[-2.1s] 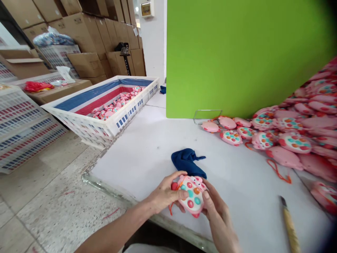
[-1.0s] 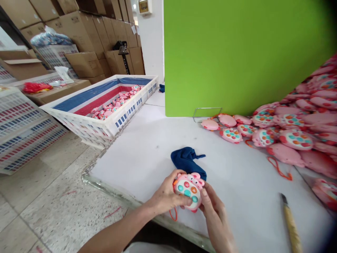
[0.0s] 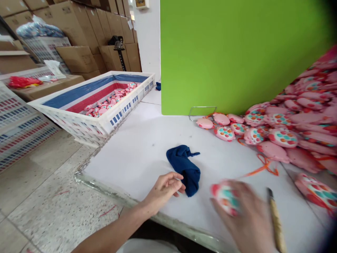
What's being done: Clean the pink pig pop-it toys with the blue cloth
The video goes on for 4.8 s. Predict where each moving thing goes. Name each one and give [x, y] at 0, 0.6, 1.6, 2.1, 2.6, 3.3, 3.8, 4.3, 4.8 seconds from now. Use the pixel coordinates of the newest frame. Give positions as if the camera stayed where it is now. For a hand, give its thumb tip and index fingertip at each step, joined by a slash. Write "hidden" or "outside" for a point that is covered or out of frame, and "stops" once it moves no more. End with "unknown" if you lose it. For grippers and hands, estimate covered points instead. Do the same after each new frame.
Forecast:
pink pig pop-it toy: [227, 198] [203, 199] [139, 128] [111, 99] hidden hidden hidden hidden hidden
pink pig pop-it toy: [318, 193] [318, 193] [318, 193] [319, 188] [208, 177] [201, 185] [198, 186] [158, 143] hidden
left hand: [182, 179]/[183, 178] [205, 196]/[200, 183] [136, 122]/[140, 122] [177, 150]/[176, 150] [211, 175]/[209, 170] [202, 186]/[199, 175] [199, 193]/[196, 174] [156, 142]/[153, 134] [168, 136]/[167, 136]
right hand: [223, 200]/[235, 183] [215, 205]/[217, 187] [299, 212]/[305, 206] [300, 182]/[319, 181] [211, 180]/[215, 168] [208, 184]/[204, 180] [206, 185]/[202, 180] [211, 168]/[210, 162] [216, 130]/[227, 125]

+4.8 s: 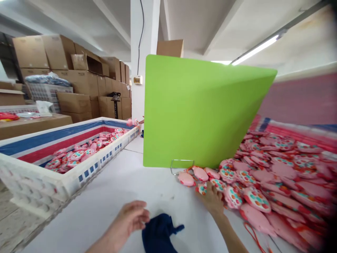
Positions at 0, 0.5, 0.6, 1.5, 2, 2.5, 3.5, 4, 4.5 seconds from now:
pink pig pop-it toy: [203, 188] [186, 229] [184, 229] [181, 232] [183, 231] [182, 233] hidden hidden hidden
pink pig pop-it toy: [186, 179] [186, 179] [186, 179] [186, 179] [186, 179] [186, 179] [186, 199] [186, 230] [186, 235]
left hand: [146, 206]/[145, 204] [187, 224]/[184, 213] [185, 228]/[181, 212] [186, 247]/[177, 212] [179, 224]/[178, 213] [188, 249]/[180, 216] [169, 207]/[170, 208] [185, 224]/[184, 219] [188, 250]/[182, 212]
right hand: [198, 189]/[207, 183] [183, 233]/[192, 210] [191, 230]/[195, 213] [192, 230]/[187, 216] [191, 231]/[188, 217] [190, 231]/[187, 220] [190, 200]/[185, 199] [190, 223]/[186, 214] [192, 223]/[187, 219]

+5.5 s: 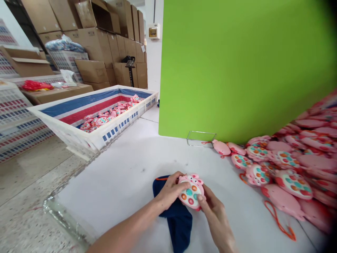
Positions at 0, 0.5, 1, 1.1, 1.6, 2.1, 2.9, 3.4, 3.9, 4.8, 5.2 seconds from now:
pink pig pop-it toy: [191, 191] [189, 180] [187, 184] [186, 184] [139, 125] hidden hidden hidden hidden hidden hidden
pink pig pop-it toy: [258, 174] [258, 174] [258, 174] [258, 174] [258, 174] [241, 182] [204, 198] [203, 198] [205, 199] [164, 152] [106, 111]
left hand: [192, 183]/[189, 182] [193, 199]/[188, 177] [190, 184]/[186, 175] [189, 180]/[186, 176] [136, 128]/[138, 127] [199, 186]/[197, 185] [205, 201]/[200, 184] [202, 190]/[197, 187] [199, 186]/[200, 187] [158, 150]/[158, 146] [173, 168]/[174, 166]

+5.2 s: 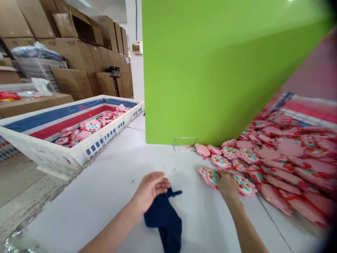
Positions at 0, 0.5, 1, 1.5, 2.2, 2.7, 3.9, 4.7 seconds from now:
pink pig pop-it toy: [211, 176] [183, 192] [185, 191] [186, 195] [183, 193] [163, 175] hidden hidden
pink pig pop-it toy: [244, 184] [244, 184] [244, 184] [244, 184] [244, 184] [244, 184] [181, 191] [184, 196]
left hand: [162, 176]/[163, 174] [184, 188]/[183, 180] [184, 194]/[181, 178] [187, 201]/[182, 180] [184, 193]/[181, 182] [161, 173]/[158, 166] [179, 186]/[181, 184] [190, 211]/[183, 184]
right hand: [217, 173]/[215, 172] [190, 194]/[194, 186] [188, 196]/[189, 188] [192, 193]/[188, 188] [195, 193]/[188, 187] [210, 190]/[212, 183] [189, 193]/[193, 184] [191, 197]/[190, 189]

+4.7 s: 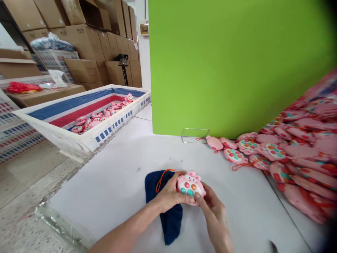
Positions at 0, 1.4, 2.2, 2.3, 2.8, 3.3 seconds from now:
pink pig pop-it toy: [214, 143] [186, 169] [145, 188] [145, 189] [148, 196] [139, 199]
blue cloth: [166, 209] [166, 209] [156, 186] [154, 184] [178, 208] [178, 208]
left hand: [195, 203]/[189, 175] [176, 160]/[184, 165] [145, 173]/[155, 181] [146, 179]/[152, 193] [136, 183]/[149, 186] [132, 196]/[143, 192]
right hand: [197, 190]/[197, 181] [195, 170]/[193, 163] [145, 201]/[153, 183] [141, 193]/[146, 179] [149, 200]/[159, 181] [145, 195]/[150, 187]

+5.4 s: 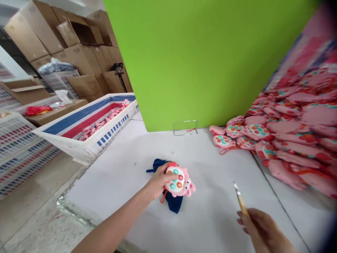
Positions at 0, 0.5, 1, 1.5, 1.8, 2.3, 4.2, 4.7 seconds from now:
pink pig pop-it toy: [179, 181] [171, 171] [168, 175] [169, 177] [169, 178] [169, 178] [163, 166] [177, 168]
wooden-handled knife: [243, 206] [198, 168] [188, 175] [188, 179] [188, 178] [187, 177] hidden [219, 194]
left hand: [182, 176]/[178, 170] [173, 168]/[172, 163] [170, 172]/[170, 168] [170, 174]/[170, 170] [171, 176]/[171, 171] [171, 177]/[171, 171] [160, 154]/[166, 157] [175, 166]/[176, 159]
right hand: [240, 217]/[243, 212] [196, 167]/[194, 163] [182, 172]/[183, 174] [181, 175]/[182, 180] stops

